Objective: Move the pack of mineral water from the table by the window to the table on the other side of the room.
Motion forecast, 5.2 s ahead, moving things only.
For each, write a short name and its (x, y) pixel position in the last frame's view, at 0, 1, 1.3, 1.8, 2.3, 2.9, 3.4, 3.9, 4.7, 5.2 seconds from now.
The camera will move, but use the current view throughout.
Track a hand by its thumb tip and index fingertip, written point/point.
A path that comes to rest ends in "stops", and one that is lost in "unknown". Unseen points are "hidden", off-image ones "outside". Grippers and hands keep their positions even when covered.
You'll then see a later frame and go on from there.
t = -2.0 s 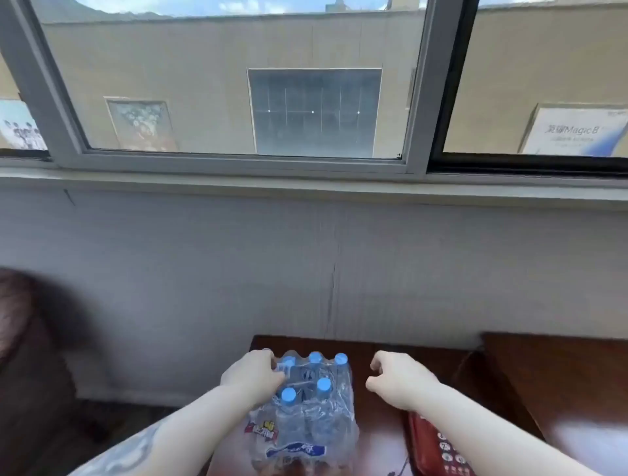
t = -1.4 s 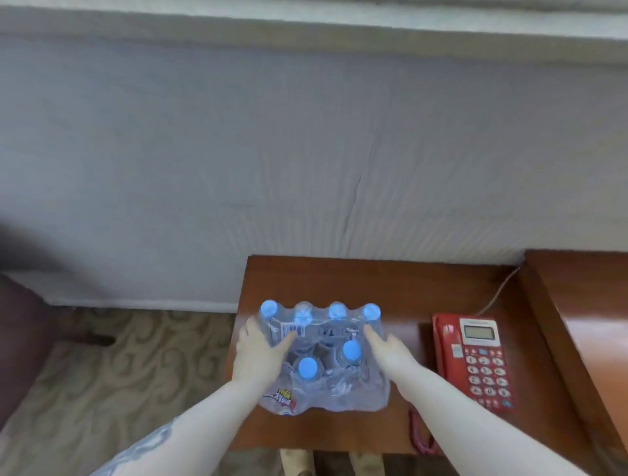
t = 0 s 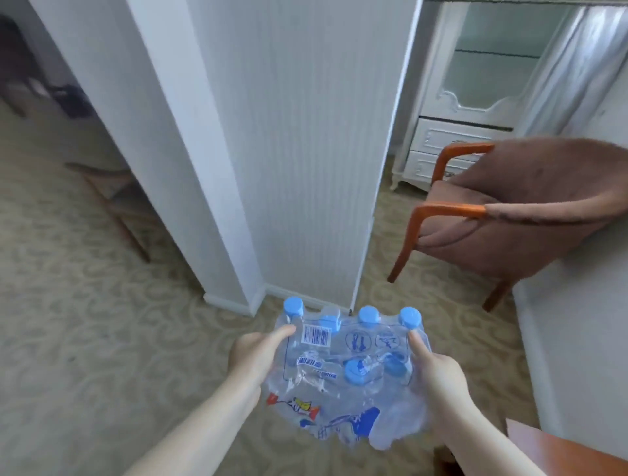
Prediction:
shrink-wrapped pack of water bottles: (345, 378) (39, 258) outside outside outside outside (3, 70) (32, 49) (76, 31) (95, 16)
left hand: (294, 324)/(279, 343) outside outside outside outside outside outside (14, 30)/(16, 38) (63, 19)/(65, 26) (82, 2)/(85, 9)
right hand: (407, 332)/(407, 370) (50, 195)/(67, 215) (2, 177)/(16, 195) outside outside outside (20, 44)/(28, 56) (52, 34)/(56, 44) (94, 21)/(93, 21) (112, 7)/(112, 11)

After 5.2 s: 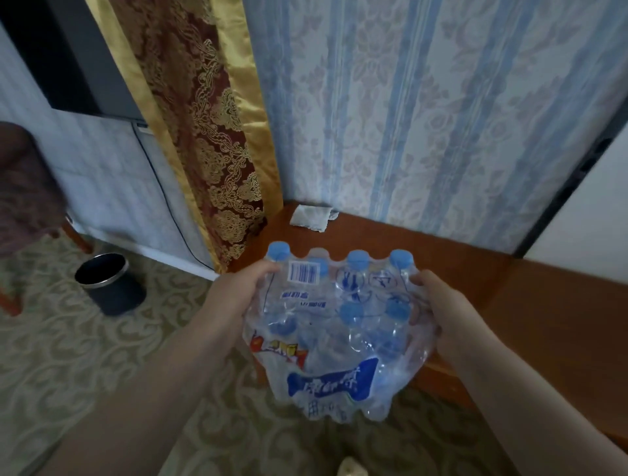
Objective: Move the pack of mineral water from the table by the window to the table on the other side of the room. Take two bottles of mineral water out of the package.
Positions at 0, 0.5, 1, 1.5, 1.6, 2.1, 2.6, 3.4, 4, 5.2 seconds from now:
shrink-wrapped pack of water bottles: (339, 336) (319, 205) (286, 177) (292, 191) (291, 187) (287, 178) stops
blue-capped water bottle: hidden hidden hidden (305, 232) (294, 226) (294, 224) (295, 221) (288, 223) (288, 218) (296, 110)
blue-capped water bottle: hidden hidden hidden (328, 228) (319, 224) (312, 213) (316, 222) (313, 221) (311, 209) (320, 97)
left hand: (282, 264)/(278, 280) (282, 195)/(279, 209) (275, 181)/(270, 195) (272, 194)/(268, 214) (273, 192)/(268, 214) (296, 200)/(299, 197) (296, 204)/(306, 210) (294, 215)/(303, 204) (295, 206)/(303, 197) (310, 73)/(304, 68)
right hand: (410, 279)/(403, 293) (368, 202)/(366, 212) (339, 186)/(343, 207) (344, 207)/(346, 232) (345, 208)/(345, 230) (322, 194)/(320, 194) (325, 213)/(315, 205) (315, 219)/(312, 204) (307, 205)/(305, 188) (330, 77)/(333, 70)

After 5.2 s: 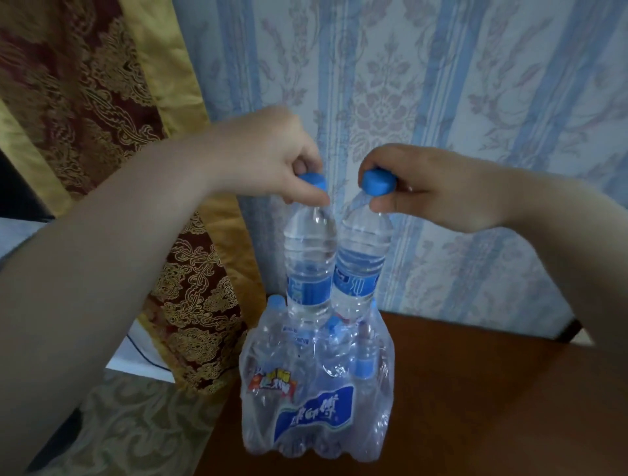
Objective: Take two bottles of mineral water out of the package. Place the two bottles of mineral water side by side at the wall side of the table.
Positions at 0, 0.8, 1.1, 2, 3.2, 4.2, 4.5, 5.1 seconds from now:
blue-capped water bottle: (310, 253) (416, 310) (504, 380) outside outside outside outside outside
blue-capped water bottle: (362, 247) (472, 326) (580, 420) outside outside outside outside outside
left hand: (333, 200)/(313, 182) (451, 271)/(428, 252) (560, 355)/(531, 326) outside outside outside outside outside
right hand: (367, 202)/(366, 187) (476, 278)/(482, 261) (594, 367)/(599, 340) outside outside outside outside outside

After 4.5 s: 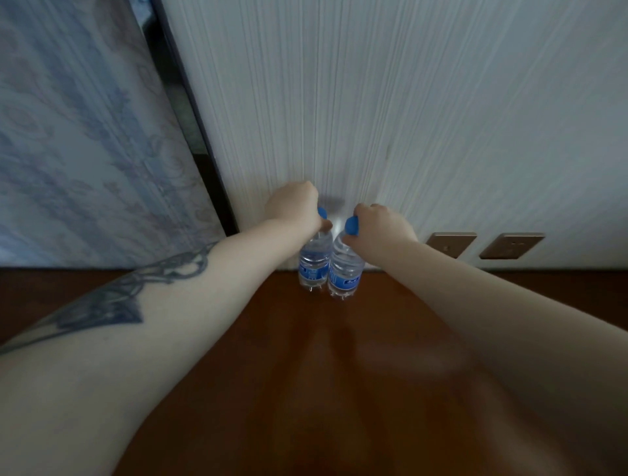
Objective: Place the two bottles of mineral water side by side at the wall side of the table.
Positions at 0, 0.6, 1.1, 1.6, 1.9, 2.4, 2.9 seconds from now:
left hand: (332, 226)/(309, 213) (339, 216)/(301, 220) (322, 236)/(315, 216) (312, 236)/(314, 220) (311, 236)/(314, 213) (325, 239)/(315, 218) (313, 245)/(312, 216)
right hand: (347, 230)/(359, 221) (345, 228)/(362, 216) (338, 242)/(358, 223) stops

